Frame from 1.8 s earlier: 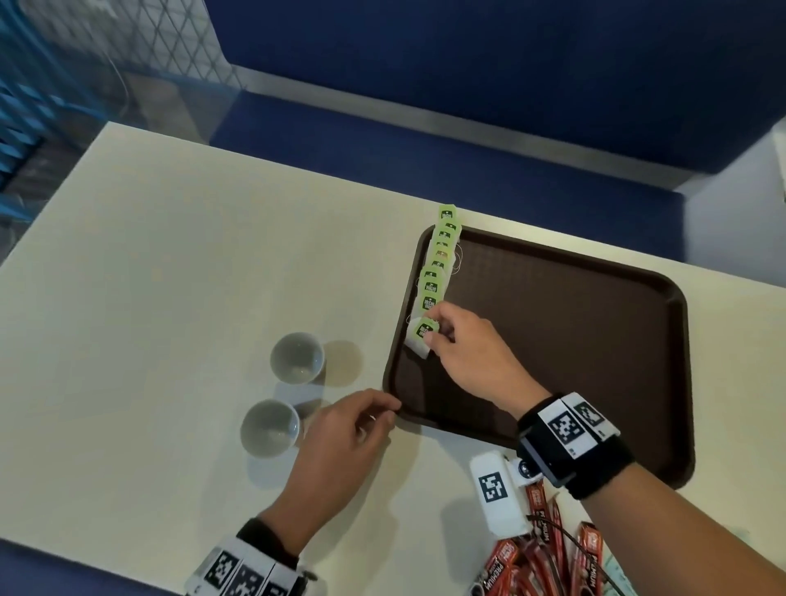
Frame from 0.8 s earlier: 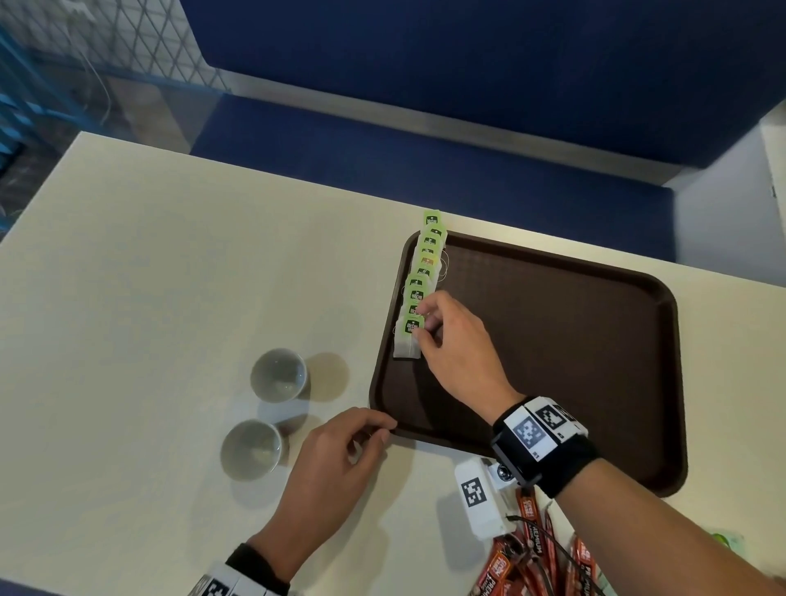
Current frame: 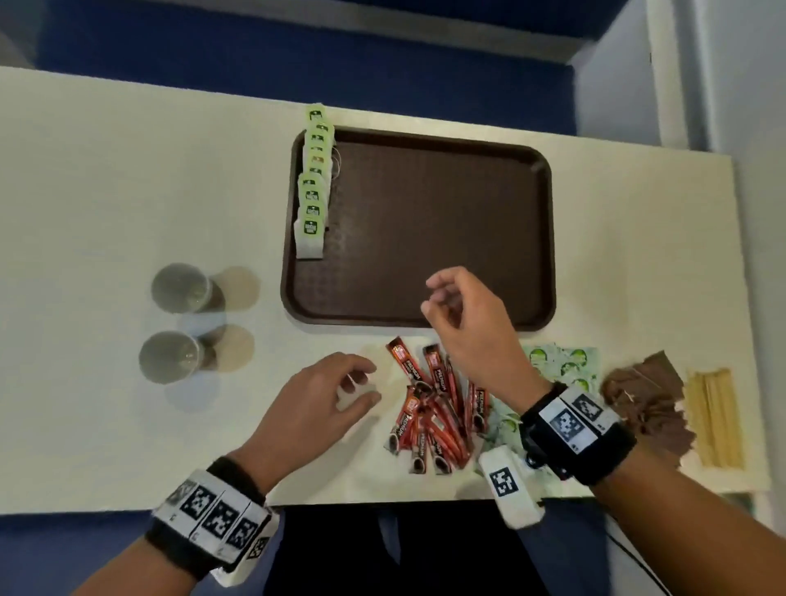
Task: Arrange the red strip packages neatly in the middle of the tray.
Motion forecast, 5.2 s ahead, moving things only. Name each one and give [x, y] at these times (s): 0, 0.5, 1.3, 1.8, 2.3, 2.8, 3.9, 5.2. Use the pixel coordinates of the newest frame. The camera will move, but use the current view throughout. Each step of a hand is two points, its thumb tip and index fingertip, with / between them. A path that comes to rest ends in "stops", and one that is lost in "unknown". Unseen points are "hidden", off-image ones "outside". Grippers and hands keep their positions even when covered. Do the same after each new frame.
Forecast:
bunch of red coffee sticks: [434, 414] [441, 419] [423, 396] [417, 387] [420, 383] [426, 382] [324, 156] [279, 164]
red Nescafe stick: hidden hidden hidden hidden hidden hidden [373, 187] [361, 143]
red Premium coffee stick: [408, 364] [408, 364] [388, 353] [377, 350] [361, 351] stops
left hand: [378, 395]/[376, 374] [443, 443]/[407, 386] [414, 396]/[407, 376] [453, 379]/[427, 384] [443, 376]/[443, 385] [437, 355]/[435, 362] [365, 148]/[342, 151] [321, 157]/[300, 155]
right hand: [429, 304]/[430, 288] [480, 425]/[494, 385] [417, 440]/[444, 387] [429, 425]/[431, 385] [427, 433]/[426, 390] [437, 433]/[437, 364] [388, 189]/[379, 190] [382, 148]/[382, 138]

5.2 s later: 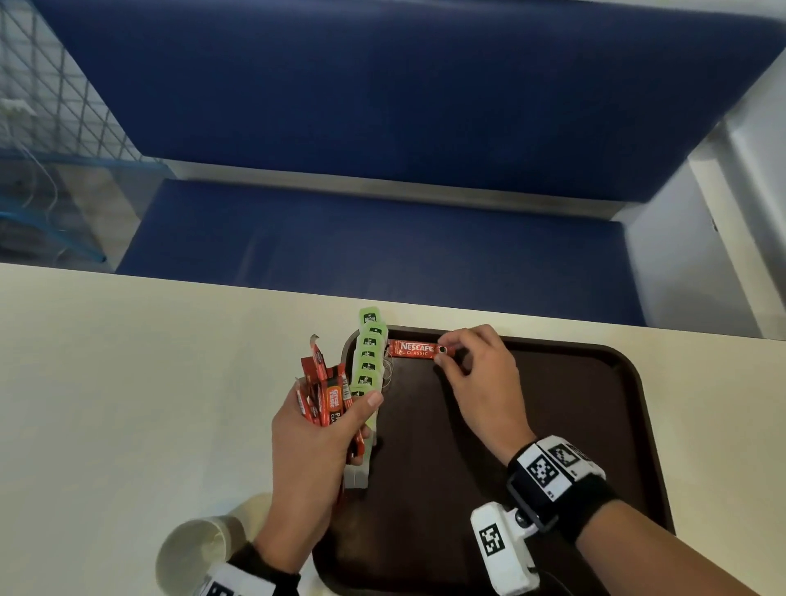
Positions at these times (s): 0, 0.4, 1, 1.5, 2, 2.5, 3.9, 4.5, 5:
bunch of red coffee sticks: [327, 393] [320, 370] [318, 372] [327, 369] [373, 375] [371, 374] [362, 354] [352, 348] [344, 351]
red Nescafe stick: hidden hidden hidden hidden hidden hidden [412, 374] [414, 368] [429, 360]
left hand: [374, 391]/[350, 382] [366, 369]/[343, 367] [362, 369]/[339, 361] [372, 366]/[353, 359] [422, 388]/[398, 350] [409, 375]/[390, 349] [401, 357]/[381, 342] [388, 349]/[368, 334] [375, 348]/[362, 339]
right hand: [438, 353]/[439, 344] [430, 363]/[421, 355] [440, 372]/[421, 348] [416, 355]/[403, 339] [395, 365]/[391, 356] [416, 361]/[410, 363] [418, 381]/[420, 365] [442, 371]/[439, 358] [454, 355]/[449, 353]

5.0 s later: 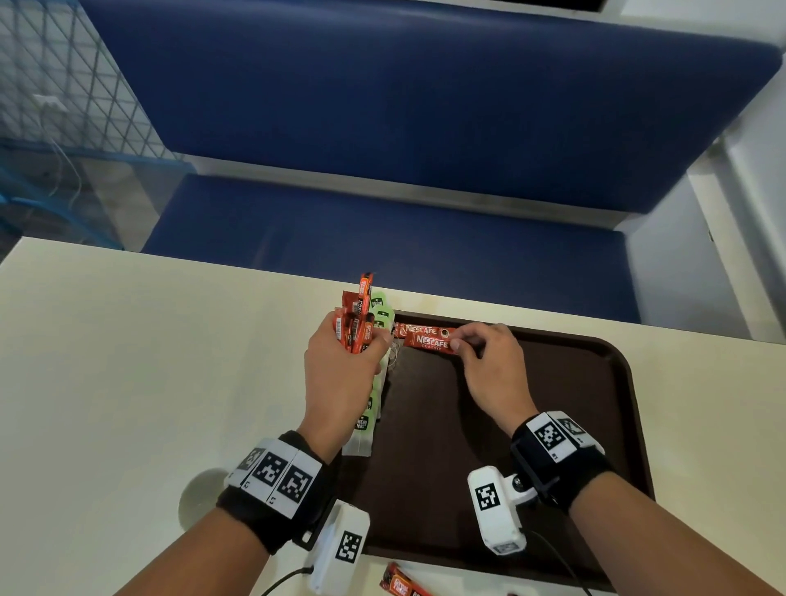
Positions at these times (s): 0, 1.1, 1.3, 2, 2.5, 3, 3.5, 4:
bunch of red coffee sticks: [355, 326] [362, 329] [394, 343] [400, 342] [372, 333] [363, 334] stops
red Premium coffee stick: hidden hidden hidden [437, 330] [435, 332] [426, 349] [427, 362] [416, 359]
left hand: [383, 324]/[372, 316] [392, 330]/[380, 325] [428, 346]/[425, 343] [429, 337]/[421, 339] [394, 323]/[395, 329] [379, 321]/[382, 324] [385, 326]/[387, 329] [377, 321]/[375, 318]
right hand: [456, 339]/[451, 336] [430, 341]/[432, 331] [429, 324]/[415, 323] [448, 338]/[438, 336] [450, 340]/[451, 331] [444, 350]/[441, 348] [435, 367]/[437, 343] [461, 349]/[460, 335]

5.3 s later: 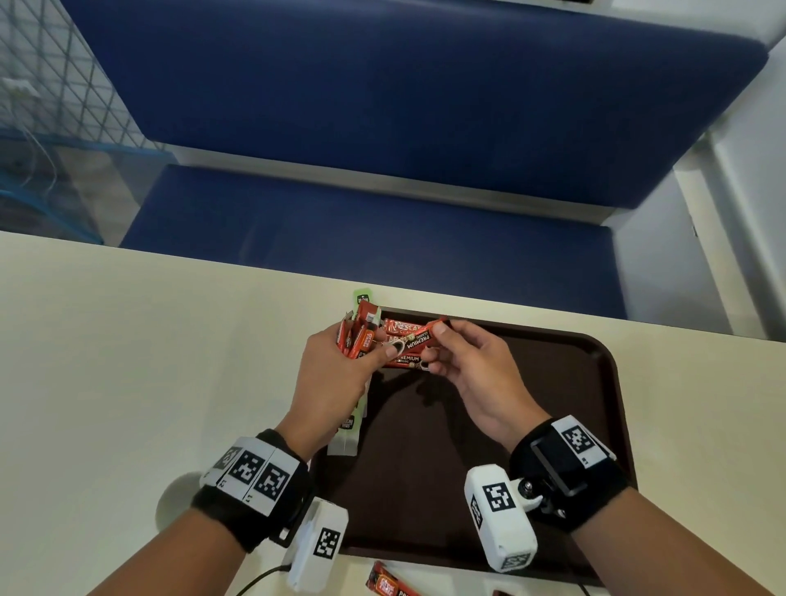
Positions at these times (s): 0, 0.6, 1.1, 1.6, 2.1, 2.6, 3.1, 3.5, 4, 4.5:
bunch of red coffee sticks: [359, 335] [362, 339] [341, 336] [336, 334] [363, 433] [356, 330] [333, 330] [331, 329] [340, 326] [356, 334]
red Premium coffee stick: [418, 339] [441, 326] [395, 380] stops
red Premium coffee stick: hidden hidden hidden hidden hidden [403, 355] [401, 394] [390, 387] [393, 388] [396, 390]
red Premium coffee stick: hidden hidden hidden hidden hidden hidden hidden hidden [369, 401] [417, 371]
left hand: [392, 338]/[382, 331] [397, 344]/[386, 334] [375, 334]/[364, 328] [370, 332]/[360, 326] [385, 319]/[409, 361] [390, 323]/[390, 341] [363, 326]/[361, 336] [361, 325]/[359, 337] [363, 312]/[372, 343] [386, 333]/[387, 339]
right hand: [440, 327]/[430, 326] [448, 332]/[442, 327] [408, 374]/[406, 369] [407, 375]/[406, 362] [376, 367]/[388, 358] [404, 349]/[402, 340] [413, 388]/[404, 379] [403, 383]/[402, 378] [367, 381]/[378, 374] [427, 363]/[410, 368]

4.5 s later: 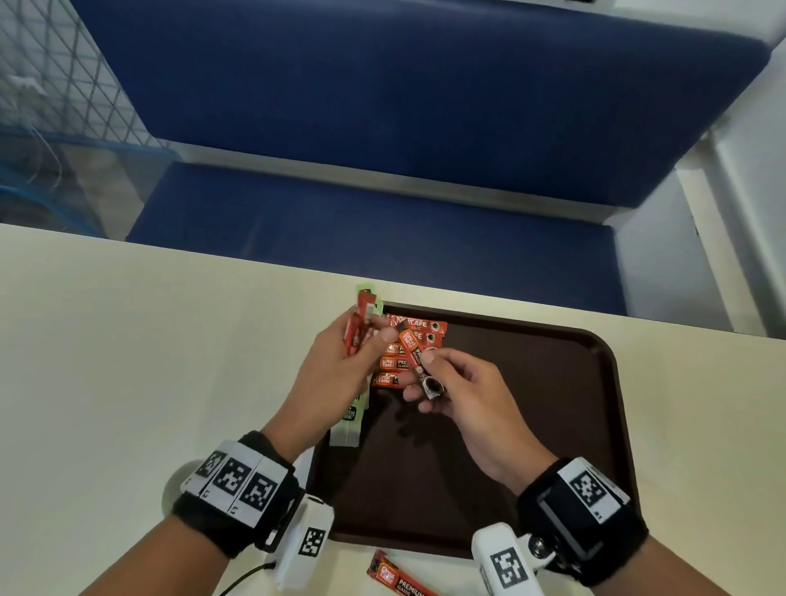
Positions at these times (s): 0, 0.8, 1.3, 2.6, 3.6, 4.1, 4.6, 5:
bunch of red coffee sticks: [359, 326] [341, 329] [338, 329] [368, 338] [348, 330] [347, 329] [379, 354] [373, 360]
red Premium coffee stick: [419, 362] [403, 405] [398, 397] [396, 403] stops
red Premium coffee stick: hidden hidden hidden [412, 362] [389, 421] [384, 416] [397, 434] [397, 434]
red Premium coffee stick: hidden hidden hidden hidden hidden hidden [389, 384] [404, 391]
left hand: [388, 325]/[389, 331] [371, 325]/[369, 326] [369, 325]/[367, 326] [411, 355]/[399, 335] [381, 334]/[369, 334] [384, 333]/[372, 332] [403, 332]/[414, 365] [402, 373]/[390, 379]
right hand: [429, 355]/[411, 360] [421, 398]/[422, 383] [411, 396]/[410, 384] [432, 359]/[426, 345] [403, 421]/[400, 411] [396, 413]/[397, 401] [400, 365]/[399, 357] [426, 367]/[427, 359]

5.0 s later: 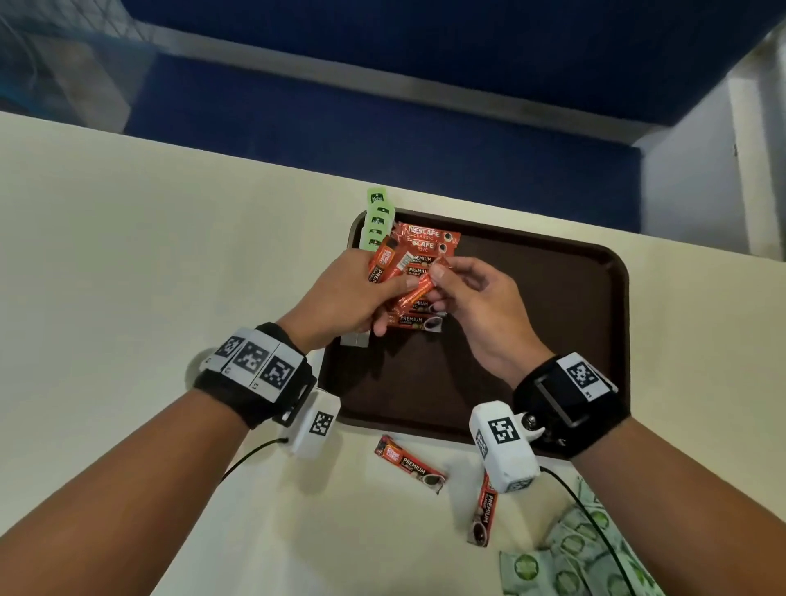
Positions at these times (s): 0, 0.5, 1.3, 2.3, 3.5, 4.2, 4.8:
bunch of red coffee sticks: [386, 262] [388, 250] [385, 260] [369, 243] [382, 282] hidden hidden
red Premium coffee stick: [416, 290] [434, 263] [452, 291] [398, 331] [410, 334] stops
red Premium coffee stick: hidden hidden hidden hidden [433, 277] [392, 352] [408, 352]
red Premium coffee stick: hidden hidden hidden hidden hidden [363, 257] [409, 307]
left hand: [414, 274]/[402, 282] [412, 255]/[407, 264] [410, 270]/[396, 267] [386, 237]/[395, 272] [419, 293]/[413, 301] [381, 248]/[371, 251] [406, 316]/[407, 313]
right hand: [438, 270]/[439, 265] [450, 265]/[443, 256] [450, 285]/[440, 273] [403, 315]/[405, 305] [440, 286]/[434, 279] [405, 348]/[402, 339] [432, 301]/[430, 302]

